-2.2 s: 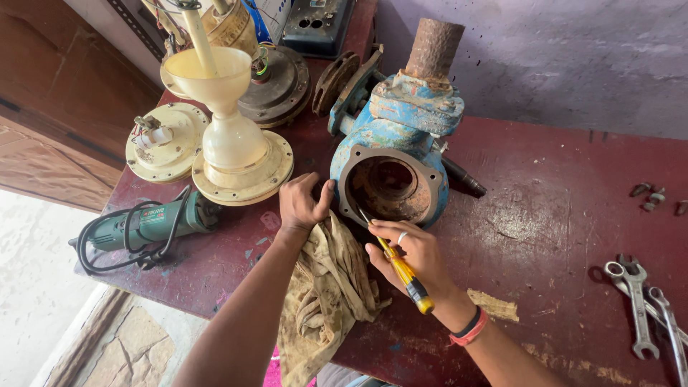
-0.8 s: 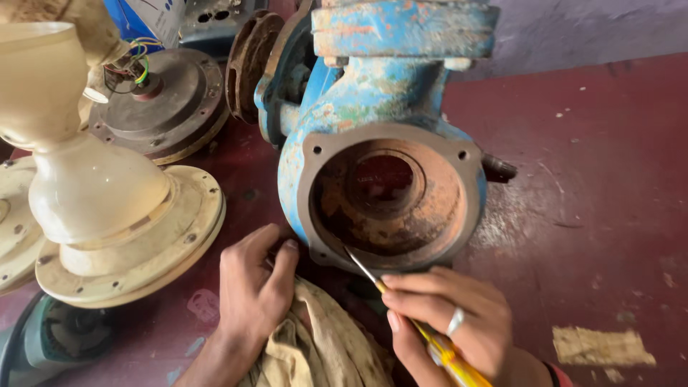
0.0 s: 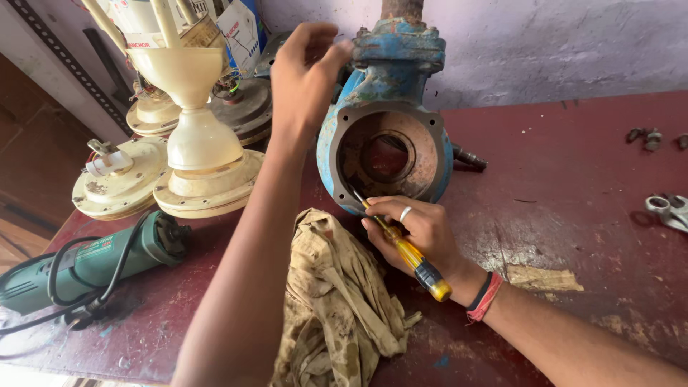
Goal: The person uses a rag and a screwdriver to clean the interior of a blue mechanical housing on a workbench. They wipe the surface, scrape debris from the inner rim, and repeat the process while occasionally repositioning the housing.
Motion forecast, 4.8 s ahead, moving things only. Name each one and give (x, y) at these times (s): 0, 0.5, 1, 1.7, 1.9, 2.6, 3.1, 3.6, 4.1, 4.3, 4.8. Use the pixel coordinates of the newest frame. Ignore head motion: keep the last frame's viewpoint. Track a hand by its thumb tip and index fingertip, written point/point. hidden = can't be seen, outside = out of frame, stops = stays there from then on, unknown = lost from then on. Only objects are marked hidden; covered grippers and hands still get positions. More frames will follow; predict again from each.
yellow-handled screwdriver: (410, 254) (399, 252) (402, 234) (421, 139) (423, 145) (418, 158) (420, 154) (424, 156) (435, 154) (436, 167) (425, 179)
blue rusty pump housing: (388, 124) (390, 120) (388, 115) (389, 111) stops
left hand: (343, 48)/(333, 33) (378, 37)/(369, 32) (369, 36)/(368, 28) (349, 39)/(362, 27) (350, 39)/(363, 26) (350, 39)/(364, 26) (351, 40)/(363, 26) (351, 39)/(366, 27) (352, 41)/(365, 27) (351, 41)/(365, 28) (352, 43)/(367, 33)
right hand: (366, 222)/(371, 212) (364, 215)/(366, 206) (366, 210)/(368, 205) (369, 172)/(369, 173) (365, 172)/(368, 175) (370, 178)/(372, 182) (367, 178)/(370, 183) (369, 177)/(373, 182) (377, 185)/(381, 190) (379, 191)/(383, 194) (378, 191)/(382, 193)

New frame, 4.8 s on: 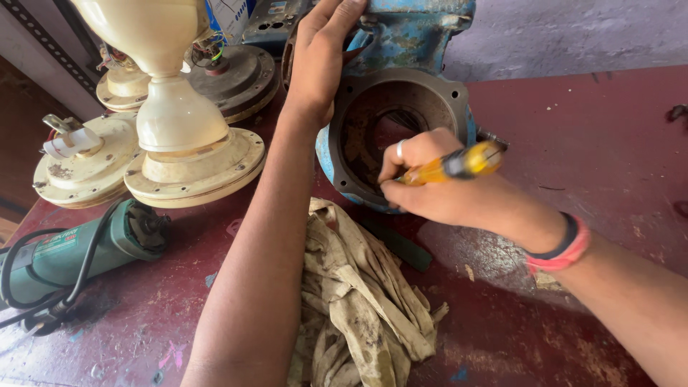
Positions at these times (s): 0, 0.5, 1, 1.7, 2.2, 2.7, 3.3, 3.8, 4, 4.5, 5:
yellow-handled screwdriver: (441, 170) (456, 146) (453, 148) (451, 156) (456, 150) (432, 175) (458, 155) (457, 160) (459, 154) (464, 154) (444, 172)
right hand: (384, 184)/(388, 186) (386, 176)/(391, 182) (384, 175)/(389, 183) (384, 181)/(388, 186) (385, 178)/(388, 183) (378, 177)/(380, 182) (379, 166)/(382, 169) (380, 167)/(383, 171) (380, 173)/(384, 178) (385, 177)/(388, 183) (378, 176)/(380, 180)

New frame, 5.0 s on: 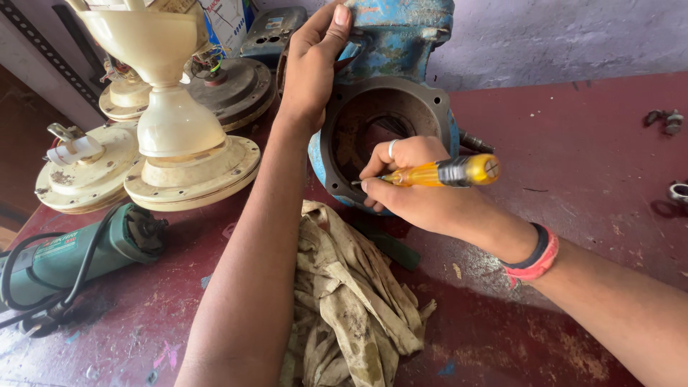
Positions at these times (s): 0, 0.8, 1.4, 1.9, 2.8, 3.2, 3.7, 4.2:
yellow-handled screwdriver: (428, 175) (418, 179) (426, 165) (438, 157) (435, 167) (428, 179) (439, 173) (429, 188)
right hand: (367, 180)/(369, 184) (366, 185)/(368, 188) (362, 183)/(363, 186) (369, 178)/(370, 184) (367, 181)/(370, 186) (363, 175)/(365, 178) (365, 170)/(364, 174) (363, 171)/(359, 171)

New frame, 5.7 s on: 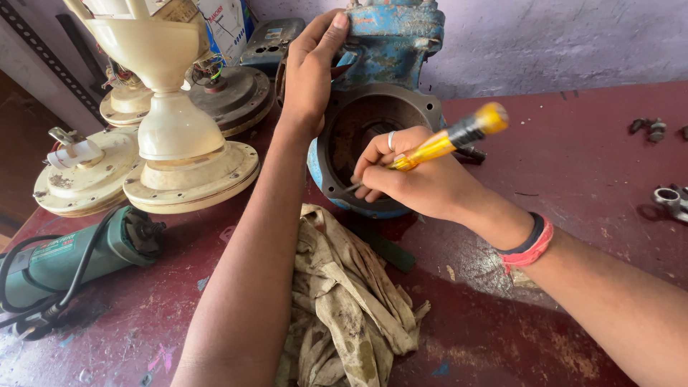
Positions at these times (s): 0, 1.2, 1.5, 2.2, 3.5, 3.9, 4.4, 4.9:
yellow-handled screwdriver: (432, 148) (402, 125) (404, 124) (358, 101) (361, 102) (364, 95) (346, 130) (418, 134)
right hand: (365, 173)/(362, 178) (368, 169)/(374, 168) (377, 174)/(381, 172) (348, 161)/(360, 146) (358, 144)/(364, 134) (362, 150)/(366, 141) (355, 159)/(355, 150) (358, 166)/(368, 162)

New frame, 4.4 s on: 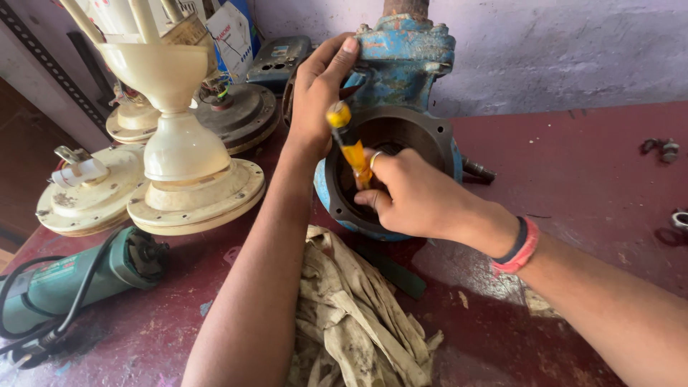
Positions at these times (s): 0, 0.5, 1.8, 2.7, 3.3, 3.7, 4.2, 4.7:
yellow-handled screwdriver: (354, 154) (426, 158) (426, 133) (430, 85) (410, 93) (414, 91) (404, 93) (403, 93)
right hand: (363, 183)/(362, 173) (366, 189)/(376, 185) (355, 161)/(366, 157) (356, 134)/(362, 140) (358, 131)/(362, 133) (358, 130)/(364, 135) (354, 133)/(360, 135) (346, 136)/(352, 138)

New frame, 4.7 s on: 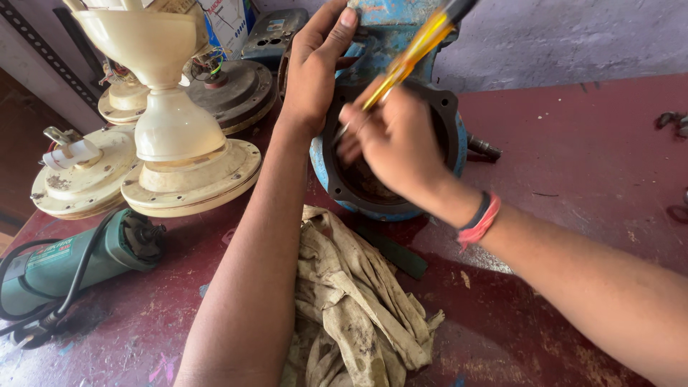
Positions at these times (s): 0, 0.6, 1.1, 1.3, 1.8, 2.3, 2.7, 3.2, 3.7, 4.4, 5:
yellow-handled screwdriver: (403, 65) (393, 71) (391, 68) (376, 77) (337, 111) outside (513, 25) outside outside outside outside
blue rusty pump housing: (389, 91) (388, 93) (390, 95) (389, 96) (389, 98) (388, 100) (385, 96) (405, 112) (441, 134) (478, 137) (467, 139)
left hand: (346, 17)/outside (347, 19)/(360, 5) (349, 18)/(362, 2) (349, 18)/outside (347, 17)/outside (349, 9)/outside (363, 9)/outside (415, 23)/outside (479, 55)/outside (387, 213)/(413, 133) (381, 214)/(360, 150)
right hand: (342, 113)/(348, 116) (343, 122)/(350, 126) (349, 128)/(357, 130) (342, 133)/(354, 136) (340, 160)/(355, 159) outside outside outside outside outside outside

